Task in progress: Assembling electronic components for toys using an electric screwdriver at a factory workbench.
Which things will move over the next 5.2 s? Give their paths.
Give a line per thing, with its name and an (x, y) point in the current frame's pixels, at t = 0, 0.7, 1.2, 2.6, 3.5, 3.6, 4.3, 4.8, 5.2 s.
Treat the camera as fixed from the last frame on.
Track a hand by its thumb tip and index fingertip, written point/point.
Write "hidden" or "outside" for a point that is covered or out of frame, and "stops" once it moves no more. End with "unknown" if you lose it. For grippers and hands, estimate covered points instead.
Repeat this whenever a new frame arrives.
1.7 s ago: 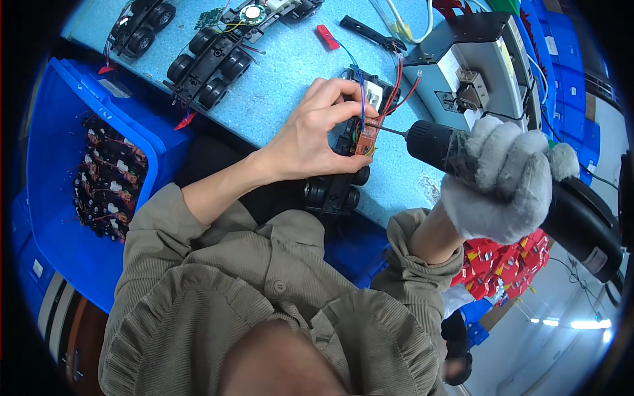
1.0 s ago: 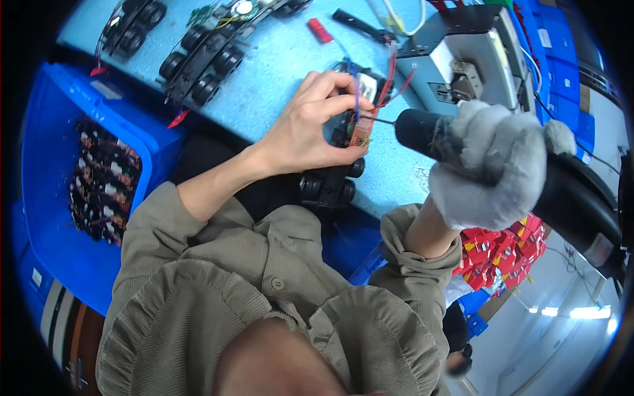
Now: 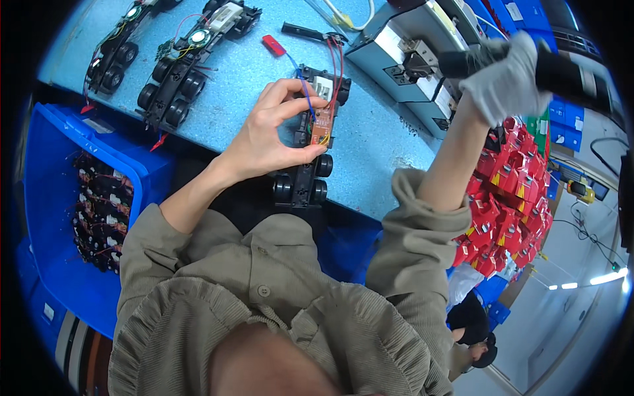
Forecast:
black electric screwdriver: (530, 69) (473, 160) (464, 163) (530, 257) (469, 233) (451, 230) (341, 153) (339, 159) (312, 134)
black toy truck chassis with wiring: (312, 139) (310, 141) (306, 138) (127, 251) hidden hidden hidden hidden hidden
black toy truck chassis with wiring: (193, 61) (193, 61) (193, 61) (193, 61) (193, 61) (211, 57) (294, 138) (254, 102) (240, 81)
left hand: (316, 148)/(323, 106) (310, 146)/(321, 107) (312, 146)/(326, 100) (132, 244)/(123, 250) (169, 61)/(171, 31) (201, 52)/(209, 24) (269, 139)/(287, 96) (231, 57)/(272, 25) outside
right hand: (520, 43)/(511, 49) (502, 143)/(506, 125) (479, 127)/(490, 117) (543, 246)/(542, 234) (474, 221)/(486, 206) (454, 228)/(458, 198) (321, 180)/(298, 136) (319, 184)/(301, 132) (285, 155)/(271, 119)

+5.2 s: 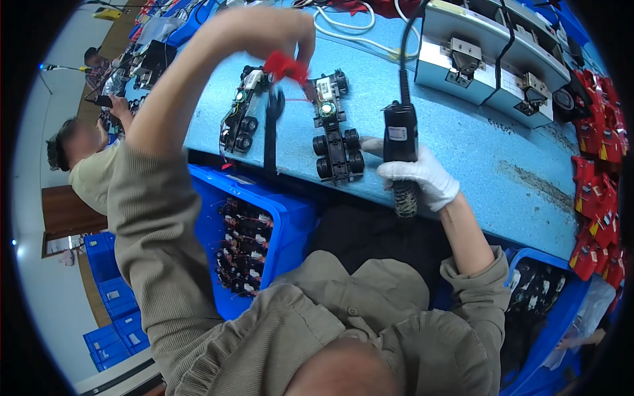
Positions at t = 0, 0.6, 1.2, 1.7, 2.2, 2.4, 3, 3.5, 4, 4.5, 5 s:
black electric screwdriver: (401, 153) (572, 194) (568, 176) (570, 177) (570, 184) (569, 183) (618, 155) (603, 104) (612, 140) (604, 103) (518, 96)
black toy truck chassis with wiring: (333, 127) (332, 115) (355, 123) (355, 123) (355, 122) (353, 115) (376, 148) (378, 140) (384, 143) (380, 144) (390, 141)
left hand: (285, 70)/(299, 55) (358, 172)/(355, 146) (312, 114)/(311, 94) (351, 131)/(351, 128) (349, 126)/(346, 121) (350, 120)/(347, 116) (370, 148)/(359, 130) (373, 137)/(360, 116) (379, 149)/(367, 125) (375, 147)/(361, 114) (384, 139)/(371, 112)
right hand: (379, 173)/(369, 150) (586, 168)/(591, 160) (582, 171)/(587, 145) (587, 163)/(589, 147) (588, 172)/(588, 155) (587, 169)/(588, 152) unknown

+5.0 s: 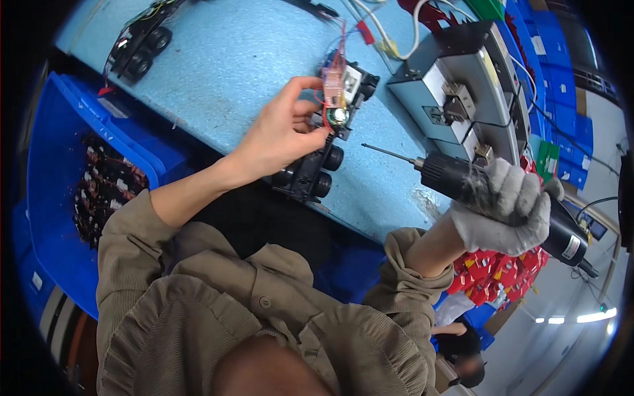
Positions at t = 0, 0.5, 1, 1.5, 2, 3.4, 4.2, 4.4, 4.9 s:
black electric screwdriver: (503, 201) (475, 140) (469, 128) (519, 254) (506, 230) (488, 246) (510, 193) (510, 175) (504, 150)
black toy truck chassis with wiring: (327, 131) (326, 129) (323, 130) (320, 140) (320, 139) (327, 145) stops
left hand: (325, 130)/(322, 88) (324, 132)/(322, 89) (321, 132)/(318, 89) (320, 126)/(321, 85) (348, 84)/(341, 77) (326, 114)/(325, 97) (333, 155)/(343, 114) unknown
right hand: (548, 216)/(551, 199) (507, 126)/(513, 96) (452, 89)/(465, 50) (538, 244)/(537, 242) (528, 226)/(533, 211) (504, 236)/(531, 225) (557, 200)/(570, 168) (547, 183)/(559, 153) (541, 144)/(552, 106)

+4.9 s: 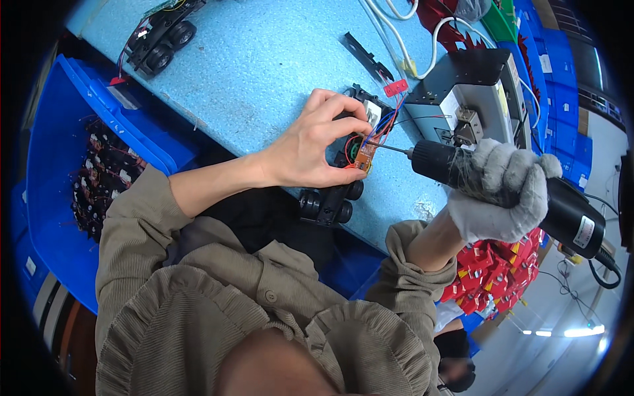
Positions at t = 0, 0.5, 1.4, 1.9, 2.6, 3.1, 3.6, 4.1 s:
black electric screwdriver: (510, 188) (518, 196) (532, 224) (550, 177) (541, 203) (554, 178) (531, 213) (493, 217)
right hand: (542, 187)/(557, 155) (536, 175)/(547, 157) (556, 232)/(576, 209) (556, 153)/(562, 141) (559, 214)/(556, 196) (573, 184)/(587, 158) (544, 205)/(543, 185) (531, 230)/(538, 207)

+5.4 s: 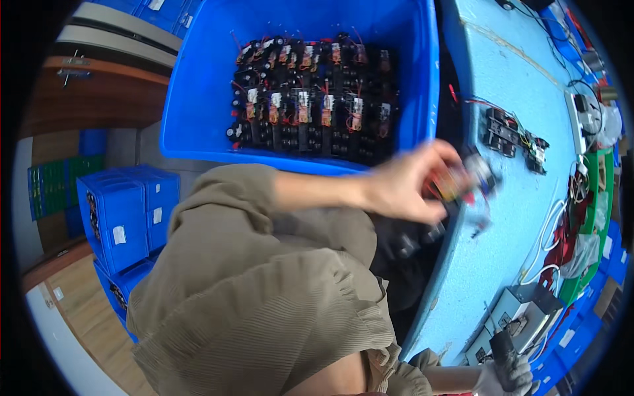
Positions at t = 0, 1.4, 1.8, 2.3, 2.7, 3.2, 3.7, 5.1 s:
black electric screwdriver: (507, 361) (461, 349) (473, 309) (462, 316) (459, 313) (458, 315) (458, 315) outside
black toy truck chassis with wiring: (515, 139) (521, 165) (481, 282) (479, 272) (479, 269) (478, 268) (476, 267) (464, 268)
left hand: (442, 212)/(456, 167) (510, 159)/(524, 149) (498, 263)/(505, 264) (548, 239)/(554, 249) (505, 256)/(510, 248) (513, 247)/(512, 241) (473, 244)/(469, 242) (455, 267)/(466, 256)
right hand: (533, 389)/(527, 386) (479, 345)/(483, 339) (462, 301)/(468, 289) (463, 307)/(468, 294) (458, 300)/(466, 291) (457, 304)/(465, 295) (458, 302)/(466, 294) outside

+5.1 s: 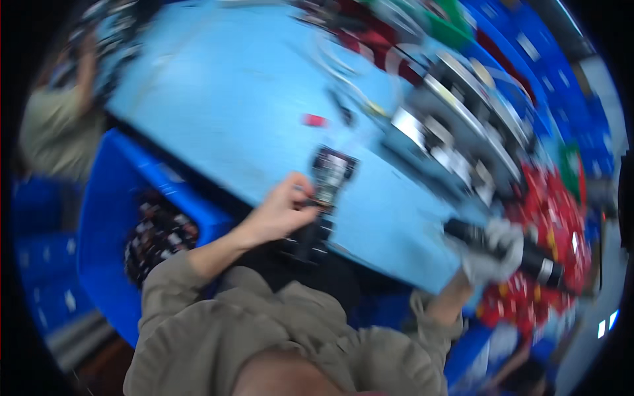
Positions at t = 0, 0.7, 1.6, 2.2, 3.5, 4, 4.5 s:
black electric screwdriver: (503, 249) (543, 233) (437, 211) (429, 207) (447, 235) (424, 187) (410, 213)
black toy truck chassis with wiring: (321, 203) (329, 211) (337, 213) (342, 211) (342, 217) (340, 216) (337, 214)
left hand: (315, 212)/(308, 197) (322, 215)/(316, 198) (334, 215)/(328, 196) (339, 216)/(332, 196) (363, 184)/(371, 171) (363, 184)/(368, 173) (336, 192)/(340, 183)
right hand: (520, 245)/(528, 230) (554, 219)/(560, 213) (453, 194)/(437, 209) (385, 203)/(395, 185) (467, 218)/(449, 227) (396, 168)/(394, 165) (395, 190)/(387, 179)

